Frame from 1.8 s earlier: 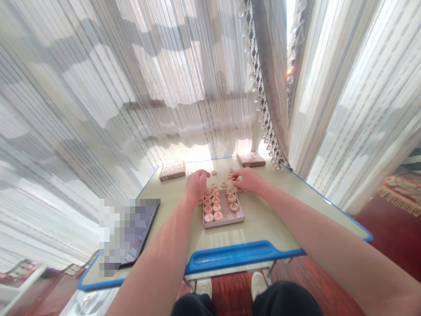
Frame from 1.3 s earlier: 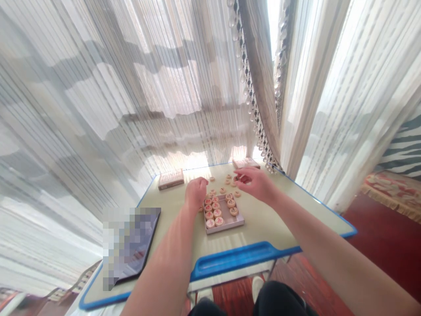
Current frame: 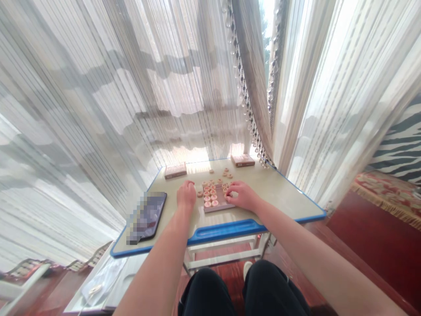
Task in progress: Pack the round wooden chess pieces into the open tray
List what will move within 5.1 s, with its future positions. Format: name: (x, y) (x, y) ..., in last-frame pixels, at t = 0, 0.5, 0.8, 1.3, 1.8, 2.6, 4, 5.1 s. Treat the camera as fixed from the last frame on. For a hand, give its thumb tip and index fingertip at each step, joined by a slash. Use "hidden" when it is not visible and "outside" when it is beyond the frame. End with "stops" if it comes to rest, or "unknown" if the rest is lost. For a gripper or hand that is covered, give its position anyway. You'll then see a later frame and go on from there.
round wooden chess piece: (200, 194) (200, 194) (202, 193) (201, 193) (200, 191) (198, 190) (220, 189) (201, 191)
left hand: (190, 185)/(196, 184) (194, 185)/(199, 185) (197, 187)/(202, 188) (197, 190)/(202, 190) (196, 195)/(201, 189) (200, 188)/(199, 182) (219, 191)/(220, 183) (199, 188)/(204, 187)
right hand: (228, 197)/(227, 197) (229, 198)/(227, 197) (229, 197)/(227, 197) (228, 196)/(228, 196) (229, 197)/(229, 196) (230, 191)/(230, 190) (225, 194)/(224, 188) (225, 204)/(226, 201)

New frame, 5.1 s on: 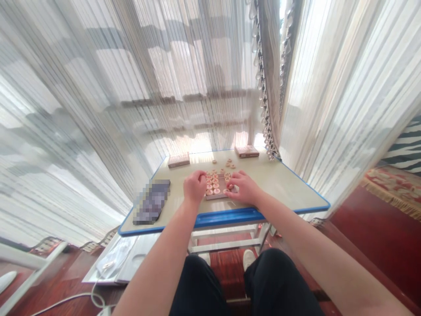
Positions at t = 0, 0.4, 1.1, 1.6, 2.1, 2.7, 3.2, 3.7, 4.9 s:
left hand: (201, 177)/(206, 176) (198, 175)/(203, 175) (198, 174)/(203, 175) (197, 175)/(203, 176) (197, 174)/(202, 175) (197, 175)/(203, 175) (198, 175)/(203, 176) (199, 176)/(205, 176) (196, 175)/(198, 180)
right hand: (227, 193)/(228, 190) (229, 196)/(224, 194) (231, 201)/(225, 197) (234, 195)/(234, 196) (235, 194)/(230, 193) (232, 186)/(231, 190) (232, 185)/(230, 187) (234, 179)/(232, 181) (237, 163)/(229, 162)

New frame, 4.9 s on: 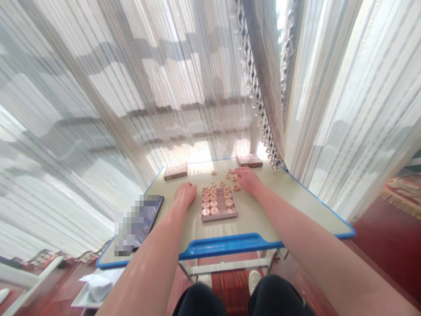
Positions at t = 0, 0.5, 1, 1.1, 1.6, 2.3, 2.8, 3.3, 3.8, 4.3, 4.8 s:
round wooden chess piece: (234, 179) (234, 179) (234, 179) (234, 179) (234, 179) (236, 177) (226, 192) (231, 204) stops
left hand: (193, 187)/(196, 193) (196, 182)/(200, 176) (198, 189)/(207, 180) (198, 191)/(209, 181) (198, 191)/(207, 181) stops
right hand: (239, 174)/(230, 173) (234, 174)/(229, 172) (237, 174)/(230, 173) (235, 174)/(229, 173) (242, 172)/(236, 169) (235, 178)/(235, 177) (227, 197)/(224, 189) (233, 211)/(229, 205) (234, 209)/(229, 208) (234, 209)/(230, 208) (232, 209)/(228, 202)

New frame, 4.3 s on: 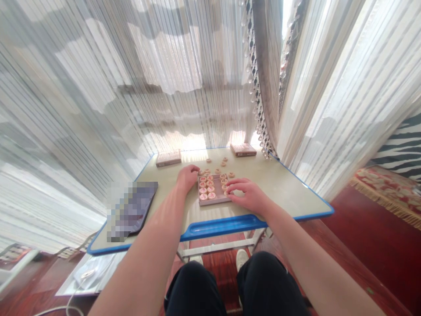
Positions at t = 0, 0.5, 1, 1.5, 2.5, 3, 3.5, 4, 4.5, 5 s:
round wooden chess piece: (209, 161) (209, 161) (209, 161) (209, 161) (209, 161) (211, 161) (214, 166) (214, 177) stops
right hand: (230, 195)/(226, 195) (228, 195)/(224, 188) (229, 195)/(225, 190) (230, 195)/(227, 196) (218, 161)/(215, 163) (211, 165)/(208, 165) (214, 165)/(213, 162) (214, 181)/(214, 177) stops

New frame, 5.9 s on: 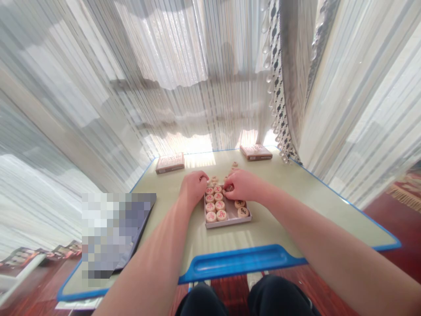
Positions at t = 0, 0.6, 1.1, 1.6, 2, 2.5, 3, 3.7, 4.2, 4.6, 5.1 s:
round wooden chess piece: (235, 164) (235, 164) (235, 164) (235, 164) (236, 165) (240, 168) (224, 173) (223, 173) (221, 171) (222, 171) (226, 187)
left hand: (203, 179)/(208, 181) (203, 179)/(209, 182) (202, 179)/(208, 181) (200, 178)/(206, 176) (203, 177)/(208, 176) (205, 178)/(209, 175) (222, 173)/(224, 174) (224, 174)/(222, 178) (219, 170)/(218, 174) (217, 170)/(218, 177) (216, 176)/(214, 186)
right hand: (226, 194)/(225, 193) (226, 194)/(226, 192) (226, 193)/(227, 193) (239, 165)/(233, 160) (238, 168)/(234, 165) (239, 171)/(239, 170) (222, 179)/(221, 175) (225, 173)/(220, 171) (221, 176)/(218, 170) (223, 176)/(218, 171) (228, 189)/(224, 184)

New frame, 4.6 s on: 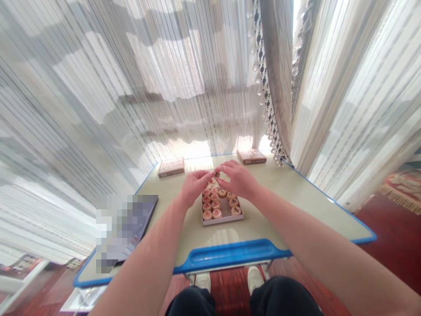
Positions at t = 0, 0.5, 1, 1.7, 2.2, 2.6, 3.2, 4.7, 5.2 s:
round wooden chess piece: (217, 174) (222, 188) (221, 190) (222, 191) (222, 190) (222, 190) (222, 190) (222, 190) hidden
round wooden chess piece: hidden hidden hidden hidden hidden (228, 177) (229, 179) (229, 175) (222, 191)
left hand: (213, 173)/(214, 179) (212, 178)/(211, 188) (211, 179)/(209, 189) (212, 180)/(208, 191) stops
right hand: (218, 178)/(214, 173) (224, 190)/(220, 186) (224, 194)/(220, 191) (221, 193)/(220, 190) (223, 180)/(225, 185) (232, 181)/(227, 181) (234, 182)/(230, 180) (235, 179)/(232, 178) (226, 197)/(222, 193)

